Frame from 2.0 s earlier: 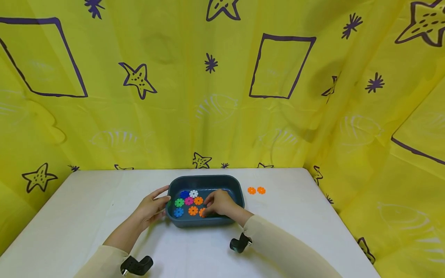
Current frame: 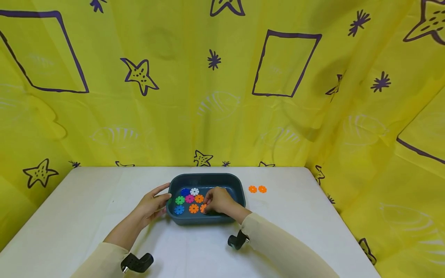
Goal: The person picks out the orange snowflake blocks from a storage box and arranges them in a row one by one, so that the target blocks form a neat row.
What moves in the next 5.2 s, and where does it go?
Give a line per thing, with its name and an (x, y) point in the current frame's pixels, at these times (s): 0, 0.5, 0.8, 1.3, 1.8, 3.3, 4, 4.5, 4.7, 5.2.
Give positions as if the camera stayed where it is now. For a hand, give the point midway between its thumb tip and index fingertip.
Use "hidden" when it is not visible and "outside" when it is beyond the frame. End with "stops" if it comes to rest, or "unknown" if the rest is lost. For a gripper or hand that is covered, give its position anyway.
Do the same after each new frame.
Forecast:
orange snowflake block: (204, 208) (205, 207) (205, 206) (207, 207) (209, 206) (217, 199) (224, 194) (228, 192) (231, 190) (236, 188)
right hand: (207, 210) (207, 208) (207, 207) (209, 206) (213, 204) (222, 197) (229, 193) (233, 191) (236, 189) (241, 188)

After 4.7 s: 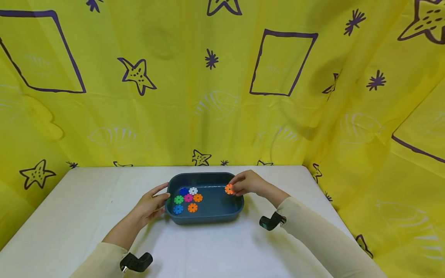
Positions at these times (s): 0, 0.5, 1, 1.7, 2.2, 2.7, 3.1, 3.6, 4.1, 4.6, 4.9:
orange snowflake block: (229, 189) (234, 187) (237, 186) (243, 185) (249, 185) (254, 183) (258, 184) (264, 183) (268, 184) (270, 186) (270, 187)
right hand: (234, 188) (239, 186) (242, 186) (248, 184) (254, 183) (259, 182) (263, 183) (269, 182) (273, 184) stops

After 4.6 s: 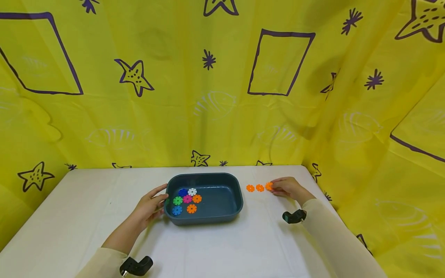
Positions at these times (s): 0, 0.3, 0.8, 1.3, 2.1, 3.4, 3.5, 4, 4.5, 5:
right hand: (274, 185) (274, 185) (276, 186) (263, 178) (221, 179) (201, 194) (202, 194) (201, 195) stops

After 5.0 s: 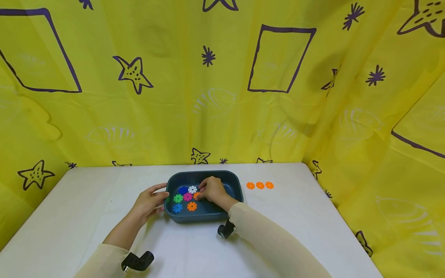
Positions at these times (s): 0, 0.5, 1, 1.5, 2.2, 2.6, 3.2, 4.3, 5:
orange snowflake block: (197, 196) (198, 195) (198, 196) (199, 197) (200, 196) (200, 197) (204, 197) (211, 195) (215, 194)
right hand: (200, 195) (200, 196) (201, 196) (201, 195) (203, 195) (204, 196) (208, 197) (215, 194) (220, 193)

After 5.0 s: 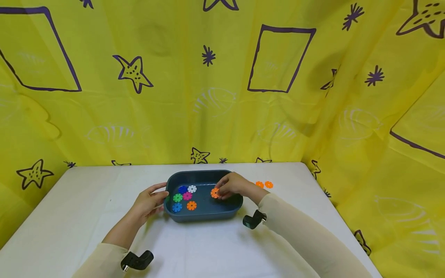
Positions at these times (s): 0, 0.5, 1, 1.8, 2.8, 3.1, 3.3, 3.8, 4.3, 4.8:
orange snowflake block: (215, 193) (219, 191) (221, 191) (229, 188) (240, 187) (245, 187) (247, 188) (255, 189) (260, 192) (262, 195)
right hand: (220, 192) (223, 190) (227, 189) (234, 186) (245, 186) (249, 187) (252, 187) (259, 188) (264, 191) (266, 193)

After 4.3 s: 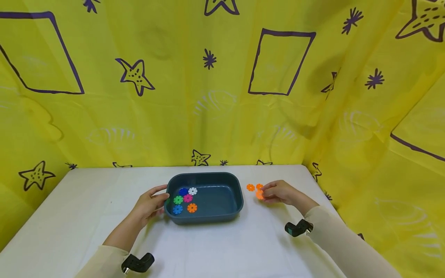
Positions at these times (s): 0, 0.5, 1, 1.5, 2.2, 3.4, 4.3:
right hand: (265, 194) (266, 196) (267, 196) (268, 197) (252, 184) (204, 197) (195, 206)

